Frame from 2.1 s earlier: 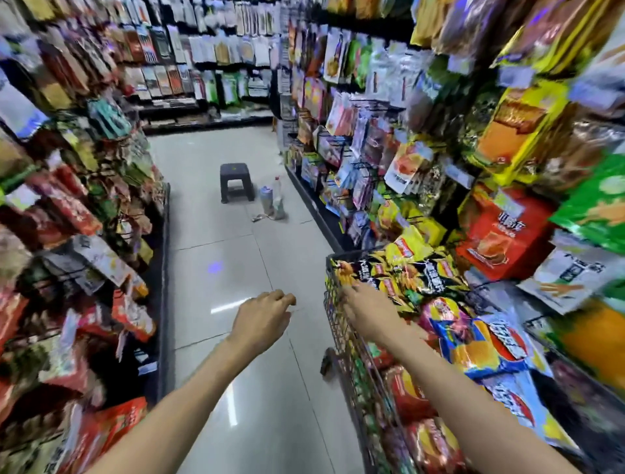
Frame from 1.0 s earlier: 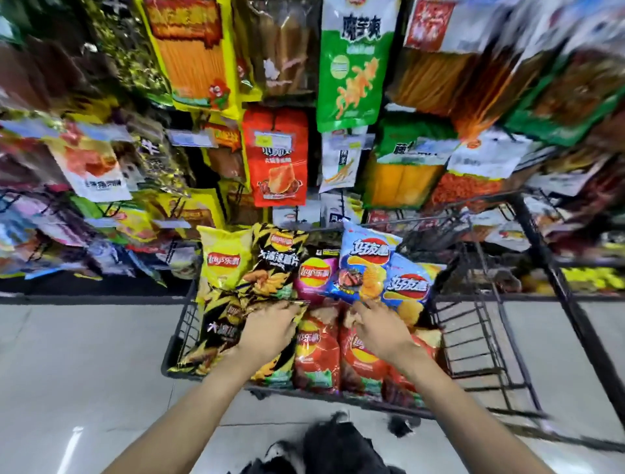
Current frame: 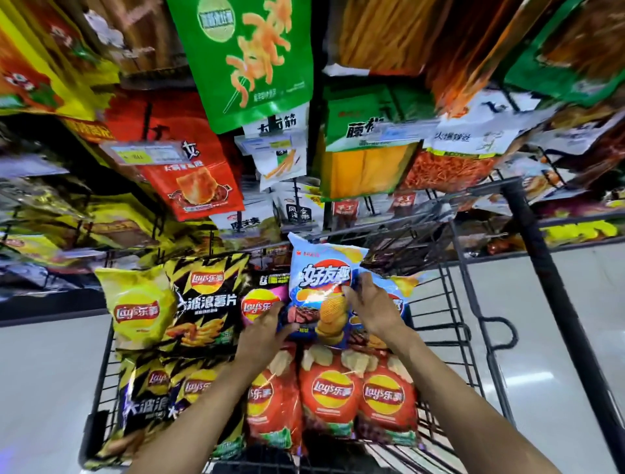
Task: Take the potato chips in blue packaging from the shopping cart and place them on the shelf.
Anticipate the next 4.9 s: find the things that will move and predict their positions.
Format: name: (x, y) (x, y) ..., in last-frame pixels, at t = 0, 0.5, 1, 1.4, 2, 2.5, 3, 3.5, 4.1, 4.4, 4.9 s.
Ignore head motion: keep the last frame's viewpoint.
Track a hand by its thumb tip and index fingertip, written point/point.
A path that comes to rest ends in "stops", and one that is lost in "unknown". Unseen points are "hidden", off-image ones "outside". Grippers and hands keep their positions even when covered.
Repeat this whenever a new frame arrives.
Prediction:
blue potato chip bag: (321, 291) (316, 295) (380, 380) outside hidden outside outside outside outside outside outside
left hand: (297, 322)/(279, 299) (285, 334)/(273, 301) (331, 406)/(318, 339) outside/(483, 465) outside outside outside outside outside outside outside
right hand: (344, 287)/(360, 282) (339, 284)/(365, 276) (420, 398)/(432, 397) outside unknown

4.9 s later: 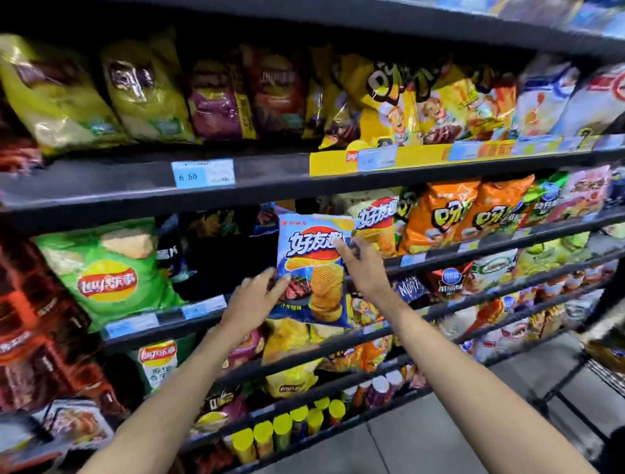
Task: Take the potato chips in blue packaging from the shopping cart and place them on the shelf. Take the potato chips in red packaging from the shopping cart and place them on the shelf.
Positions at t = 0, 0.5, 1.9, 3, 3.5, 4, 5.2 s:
blue potato chip bag: (312, 269) (280, 236) (283, 222) stops
left hand: (292, 274)/(279, 286) (262, 233)/(255, 252) (261, 259)/(256, 242) unknown
right hand: (338, 240)/(348, 255) (308, 247)/(306, 237) (289, 260)/(285, 245) unknown

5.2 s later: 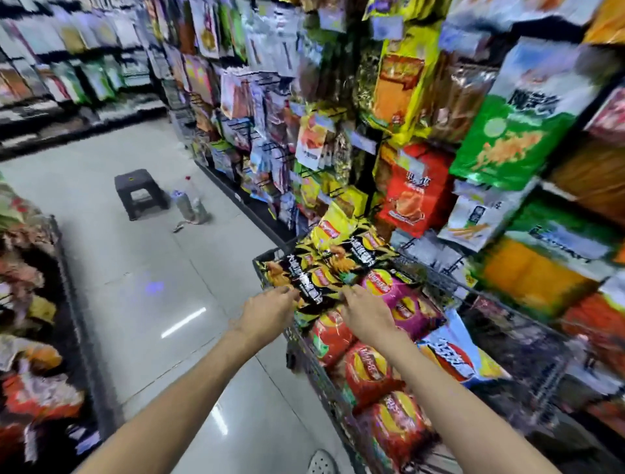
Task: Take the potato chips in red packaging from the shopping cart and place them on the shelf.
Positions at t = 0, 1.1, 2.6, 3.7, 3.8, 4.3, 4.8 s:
blue potato chip bag: (459, 356) (449, 357) (584, 382) hidden hidden hidden hidden
left hand: (291, 305)/(298, 294) (414, 340)/(426, 332) (503, 348)/(522, 335) unknown
right hand: (342, 304)/(343, 292) (454, 387)/(479, 392) (606, 410)/outside unknown

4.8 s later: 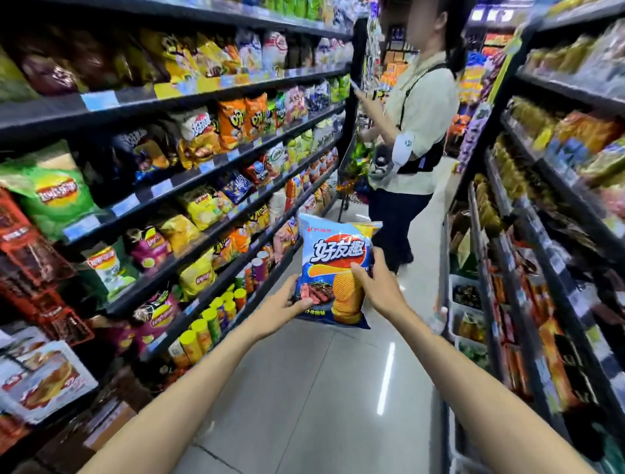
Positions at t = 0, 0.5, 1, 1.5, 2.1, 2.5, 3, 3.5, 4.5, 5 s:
blue potato chip bag: (335, 271) (290, 209) (218, 170) (172, 153) (164, 141) (165, 144) (166, 145) (166, 145) hidden hidden
left hand: (313, 301)/(310, 280) (281, 227)/(269, 220) (213, 191)/(203, 183) (170, 167)/(156, 170) (155, 158)/(143, 159) (163, 167)/(145, 159) (156, 178)/(142, 169) (139, 243)/(123, 238) outside unknown
right hand: (351, 261)/(360, 250) (298, 201)/(303, 191) (230, 161)/(231, 156) (187, 155)/(182, 145) (182, 151)/(170, 140) (182, 158)/(167, 144) (175, 165)/(160, 156) (149, 216)/(130, 214) outside unknown

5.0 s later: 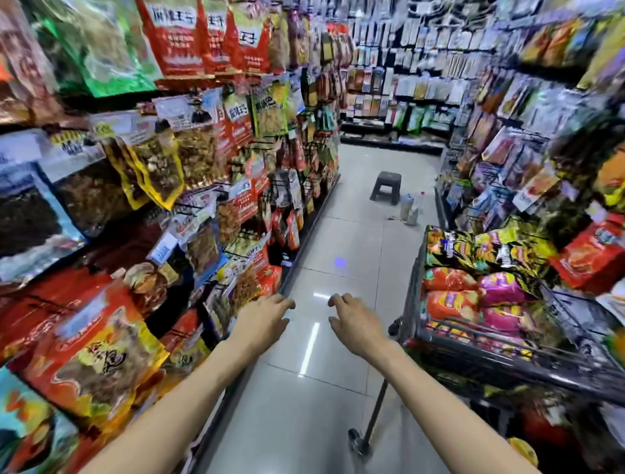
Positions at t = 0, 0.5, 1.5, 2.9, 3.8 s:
red Lay's potato chip bag: (449, 280) (449, 280) (449, 280) (444, 278) (477, 290)
left hand: (288, 317)/(294, 304) (313, 253)/(318, 246) (431, 218)/(439, 220) (452, 265)/(470, 271) (458, 277)/(482, 289)
right hand: (334, 313)/(333, 299) (343, 254)/(343, 248) (453, 243)/(458, 243) (467, 278)/(479, 289) (494, 285)/(505, 296)

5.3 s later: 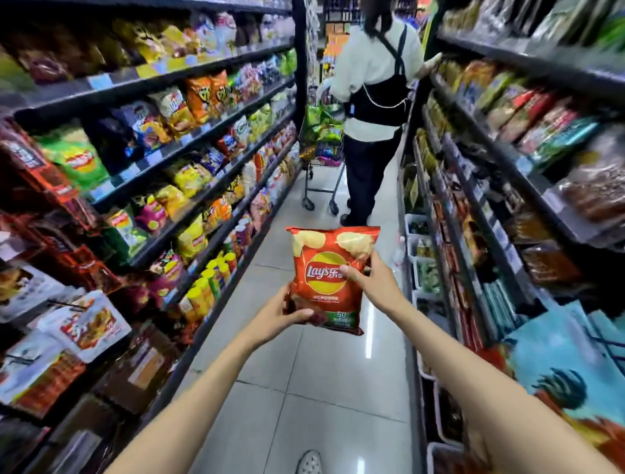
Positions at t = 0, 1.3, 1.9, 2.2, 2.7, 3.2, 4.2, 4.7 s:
red Lay's potato chip bag: (329, 279) (249, 167) (197, 135) (194, 126) (193, 114) (175, 81) (92, 52) hidden
left hand: (316, 312)/(309, 282) (256, 169)/(240, 170) (206, 143)/(187, 143) (200, 132)/(183, 133) (202, 121)/(183, 120) (180, 96)/(164, 85) (92, 58)/(80, 64) unknown
right hand: (340, 265)/(350, 247) (252, 149)/(251, 145) (200, 116)/(198, 114) (198, 106)/(197, 107) (198, 97)/(193, 94) (177, 64)/(170, 63) (110, 60)/(105, 54) unknown

